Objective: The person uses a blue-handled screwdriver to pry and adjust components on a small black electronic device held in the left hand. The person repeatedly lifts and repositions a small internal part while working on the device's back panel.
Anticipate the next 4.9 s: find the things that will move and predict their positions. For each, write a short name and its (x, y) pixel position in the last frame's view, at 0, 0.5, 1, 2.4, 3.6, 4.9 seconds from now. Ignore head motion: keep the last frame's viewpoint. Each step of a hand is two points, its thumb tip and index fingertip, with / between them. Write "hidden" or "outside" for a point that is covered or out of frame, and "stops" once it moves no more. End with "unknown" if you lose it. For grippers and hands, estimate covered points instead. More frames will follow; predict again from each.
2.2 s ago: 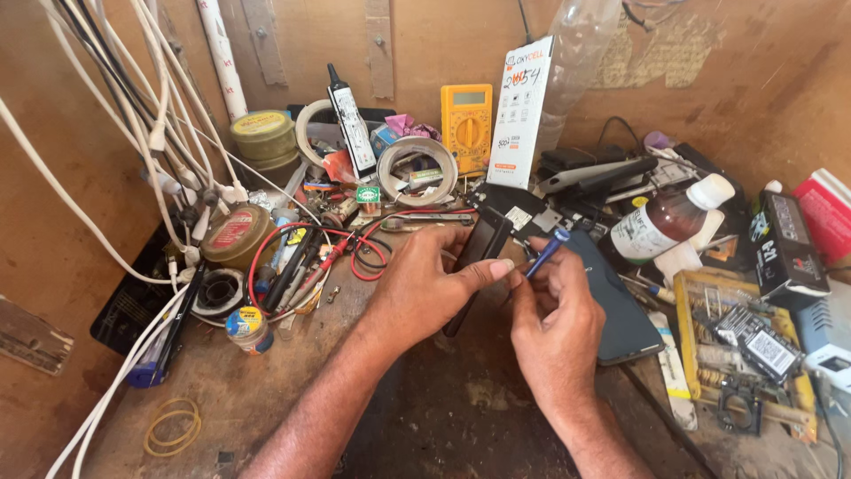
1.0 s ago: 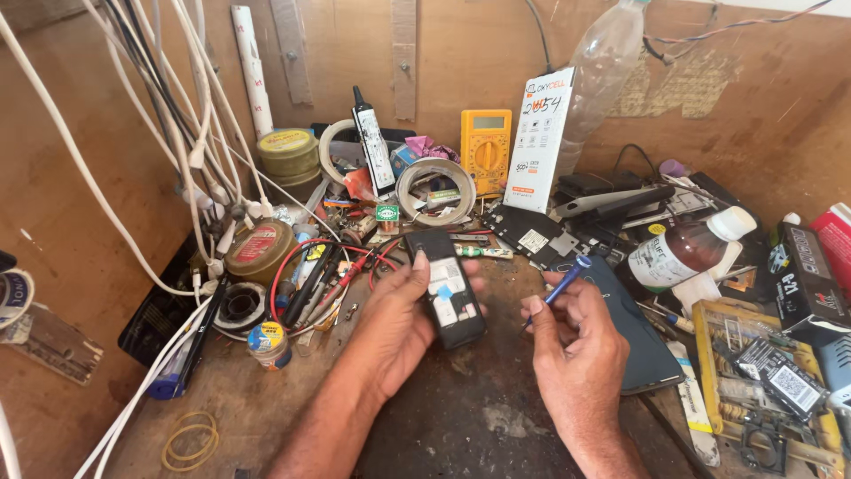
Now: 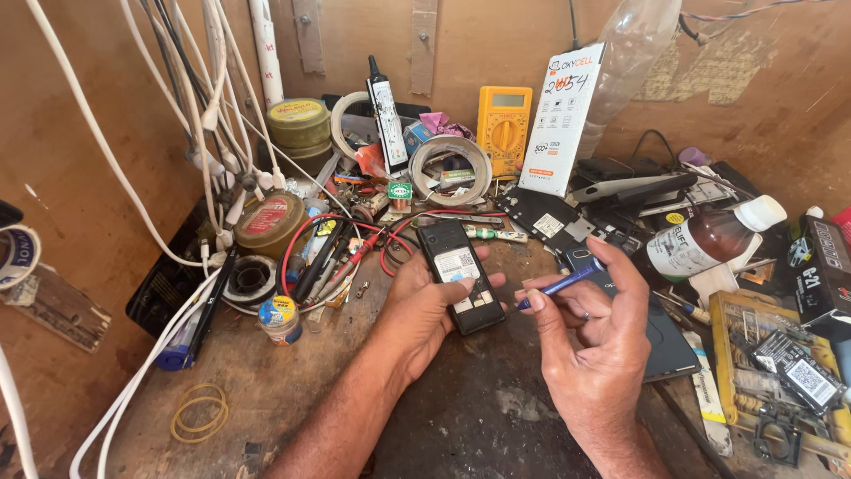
small black mobile phone: (460, 277) (461, 258) (463, 260) (467, 260) (469, 264) (457, 262)
blue-handled screwdriver: (558, 286) (535, 269) (537, 270) (536, 276) (542, 282) (538, 256)
left hand: (467, 285)/(468, 244) (470, 271)/(471, 228) (470, 274)/(472, 233) (473, 268)/(472, 234) (476, 267)/(478, 244) (476, 278)/(478, 255)
right hand: (536, 297)/(592, 241) (521, 282)/(558, 221) (524, 279)/(553, 224) (507, 287)/(546, 236) (519, 290)/(553, 243) (508, 275)/(556, 212)

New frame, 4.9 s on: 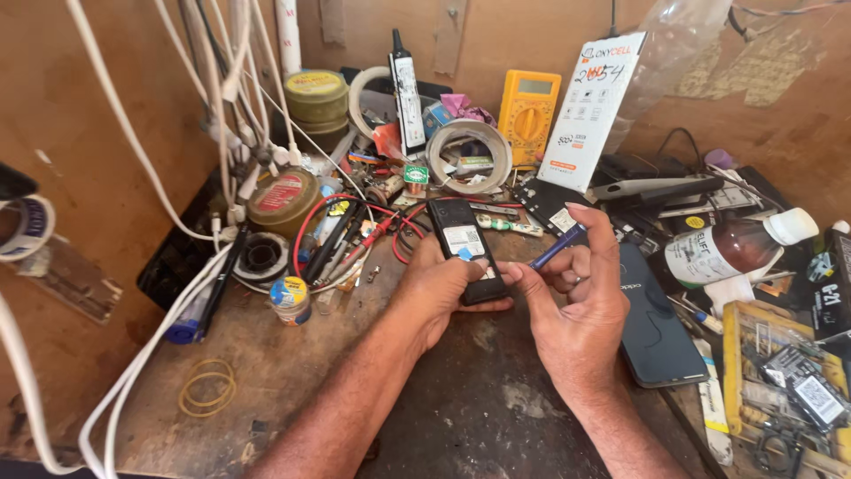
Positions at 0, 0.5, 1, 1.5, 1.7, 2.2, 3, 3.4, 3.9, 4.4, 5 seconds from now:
small black mobile phone: (467, 249) (466, 254) (465, 251) (467, 256) (467, 254) (465, 250) (501, 239) (521, 280) (449, 290) (432, 297) (426, 301)
blue-handled screwdriver: (552, 250) (549, 258) (541, 255) (548, 261) (544, 261) (541, 258) (563, 270) (581, 266) (563, 238) (585, 268) (523, 278)
left hand: (484, 266)/(488, 243) (480, 268)/(486, 248) (480, 264)/(480, 239) (483, 271)/(486, 248) (482, 269)/(484, 248) (480, 269)/(483, 235) (520, 243)/(514, 208) (403, 196)/(509, 242) (455, 230)/(498, 244) (461, 220)/(471, 253) (468, 236)/(462, 262)
right hand: (519, 267)/(574, 206) (525, 274)/(569, 219) (506, 273)/(558, 212) (520, 278)/(565, 222) (520, 277)/(565, 218) (516, 272)/(558, 212) (547, 283)/(545, 296) (570, 285)/(565, 291) (554, 257)/(536, 253) (584, 272)/(579, 258) (526, 276)/(516, 261)

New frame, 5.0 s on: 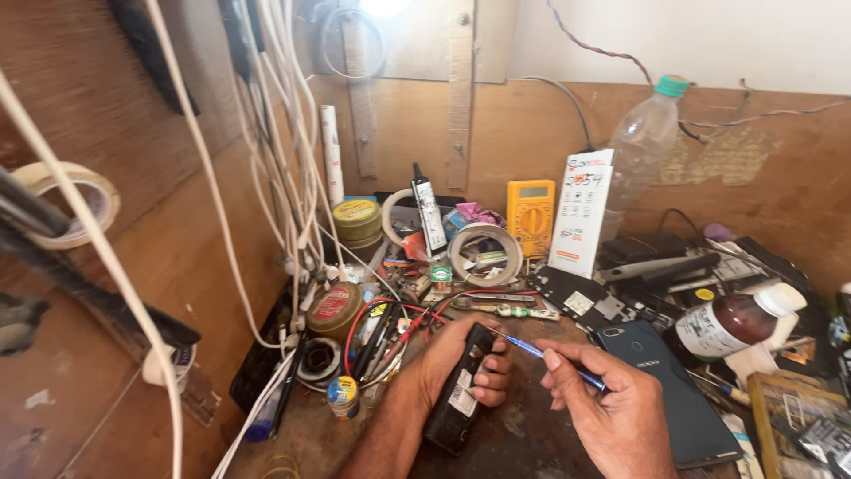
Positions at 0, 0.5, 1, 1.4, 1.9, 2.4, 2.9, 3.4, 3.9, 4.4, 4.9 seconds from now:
small black mobile phone: (461, 389) (465, 390) (467, 399) (469, 401) (464, 394) (461, 389) (469, 381) (433, 361) (464, 380) (487, 413) (500, 419)
blue-handled screwdriver: (551, 361) (552, 367) (529, 361) (546, 371) (536, 361) (536, 362) (612, 382) (601, 375) (544, 370) (596, 332) (554, 324)
left hand: (495, 322)/(491, 348) (503, 327)/(498, 351) (509, 336)/(504, 365) (512, 337)/(504, 368) (510, 336)/(502, 362) (505, 331)/(496, 357) (496, 318)/(502, 336) (430, 295)/(453, 319) (476, 348)/(490, 335) (509, 361)/(518, 371) (520, 367)/(529, 376)
right hand: (553, 359)/(542, 344) (549, 362)/(541, 351) (531, 354)/(523, 380) (528, 365)/(531, 354) (530, 349)/(549, 366) (518, 368)/(525, 346) (595, 377)/(597, 371) (595, 362)/(581, 367) (529, 388)/(543, 374) (595, 314)/(583, 317) (548, 327)/(578, 282)

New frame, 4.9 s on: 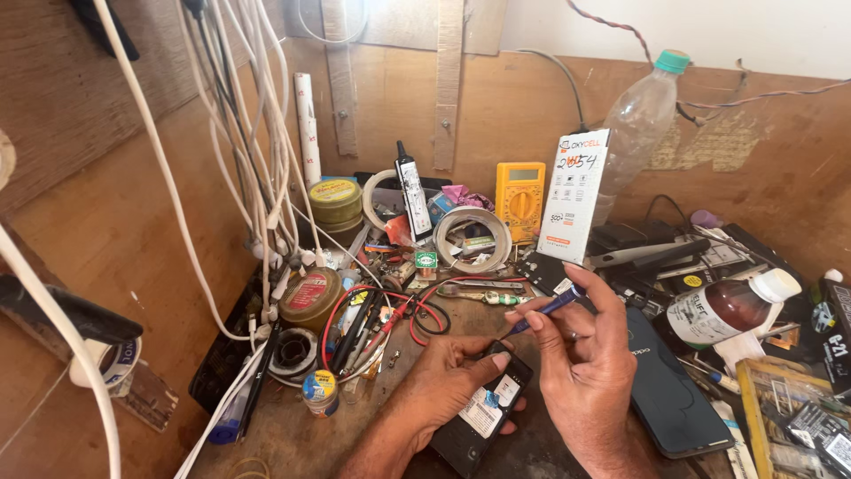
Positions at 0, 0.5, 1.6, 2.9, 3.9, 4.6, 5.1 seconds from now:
blue-handled screwdriver: (543, 311) (535, 322) (527, 323) (534, 321) stops
right hand: (537, 314)/(568, 268) (525, 324)/(557, 280) (509, 336)/(548, 280) (507, 337)/(548, 281) (519, 333)/(550, 275) (516, 337)/(551, 280) (507, 334)/(551, 274)

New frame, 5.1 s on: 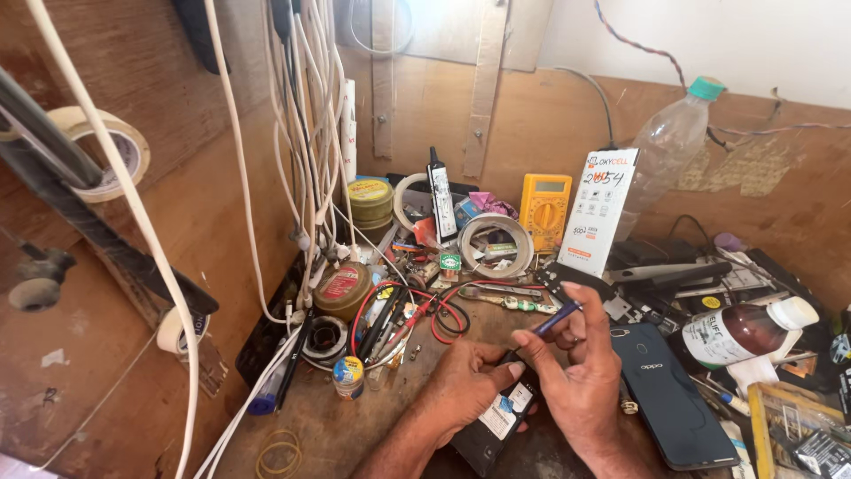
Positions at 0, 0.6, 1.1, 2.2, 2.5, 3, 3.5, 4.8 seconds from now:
small black mobile phone: (499, 416) (500, 408) (498, 405) (498, 396) stops
blue-handled screwdriver: (551, 322) (548, 323) (547, 320) (543, 313) (542, 311) (538, 303) stops
left hand: (522, 368)/(529, 378) (524, 359)/(532, 371) (521, 360)/(527, 371) (520, 351)/(526, 364) (517, 351)/(521, 360) (517, 345)/(521, 353) (514, 347)/(517, 358) (515, 351)/(519, 361)
right hand: (523, 338)/(570, 284) (524, 341)/(567, 284) (526, 335)/(561, 281) (525, 327)/(555, 274) (535, 317)/(555, 267) (532, 307)/(554, 260) (528, 312)/(553, 258) (532, 306)/(549, 260)

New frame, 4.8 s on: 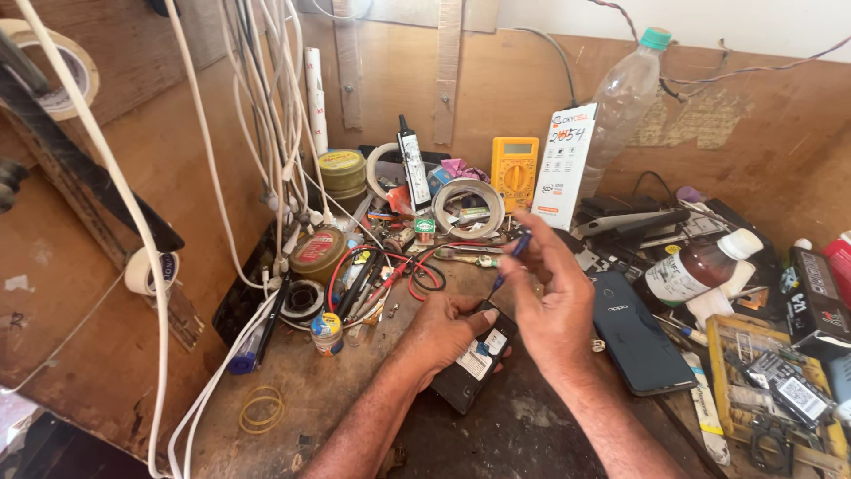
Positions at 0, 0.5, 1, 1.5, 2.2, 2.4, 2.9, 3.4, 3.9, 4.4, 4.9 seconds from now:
small black mobile phone: (476, 357) (477, 358) (447, 317) (480, 278) (458, 312) (460, 315) (461, 316) (483, 311) (472, 314) (471, 318) (486, 313)
blue-handled screwdriver: (511, 261) (524, 262) (551, 282) (550, 286) (561, 278) (557, 269) (551, 269) (547, 261) (559, 273) (554, 274) (544, 256)
left hand: (495, 314)/(500, 324) (495, 315)/(503, 317) (440, 257)/(461, 283) (456, 305)/(477, 289) (475, 305)/(483, 278) (476, 311)/(486, 284) (473, 311)/(484, 284) (470, 309)/(484, 291) (476, 308)/(485, 288) (478, 309)/(483, 287) (470, 312)/(487, 293)
right hand: (507, 266)/(521, 220) (521, 267)/(548, 208) (546, 287)/(576, 239) (544, 290)/(577, 242) (537, 282)/(538, 273) (536, 268)/(537, 263) (531, 266)/(533, 259) (529, 263)/(529, 262) (539, 269)/(538, 265) (533, 271)/(537, 266) (519, 266)/(526, 261)

